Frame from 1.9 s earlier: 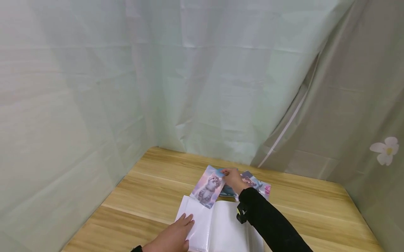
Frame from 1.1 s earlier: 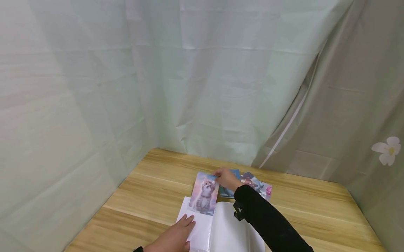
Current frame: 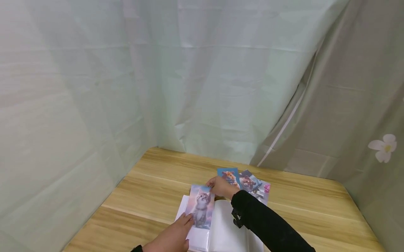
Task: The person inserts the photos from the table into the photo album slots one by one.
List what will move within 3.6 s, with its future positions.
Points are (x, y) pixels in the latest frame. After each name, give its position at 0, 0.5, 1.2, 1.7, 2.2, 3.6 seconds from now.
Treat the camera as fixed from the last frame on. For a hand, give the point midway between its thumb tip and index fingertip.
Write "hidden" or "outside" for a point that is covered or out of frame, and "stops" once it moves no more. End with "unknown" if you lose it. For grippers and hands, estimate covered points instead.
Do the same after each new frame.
pink and blue kitten photo: (200, 206) (200, 210) (200, 211) (200, 214) (198, 220) (198, 224)
right hand: (201, 191) (201, 193) (199, 191) (198, 193) (197, 197) (197, 199)

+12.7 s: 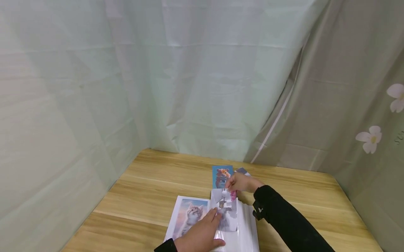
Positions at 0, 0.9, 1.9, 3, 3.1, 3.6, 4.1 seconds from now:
gray photo with pink accent: (223, 210) (224, 216) (224, 223) stops
right hand: (221, 191) (215, 193) (214, 199) stops

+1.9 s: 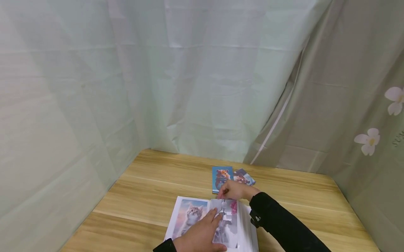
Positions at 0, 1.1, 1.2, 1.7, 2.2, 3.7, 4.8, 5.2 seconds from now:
left hand: (218, 233) (218, 233) (218, 233) (218, 234) (218, 235) (205, 220) (178, 229) (177, 235)
right hand: (214, 199) (214, 200) (214, 200) (214, 200) (215, 201) (238, 180) (244, 178) (243, 182)

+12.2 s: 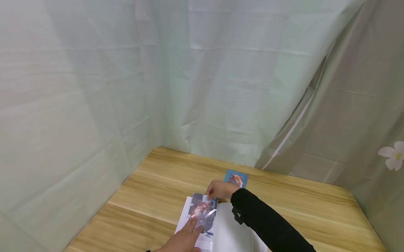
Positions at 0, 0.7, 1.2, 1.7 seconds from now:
dark gray and red photo: (202, 213) (202, 216) (201, 218) (201, 224)

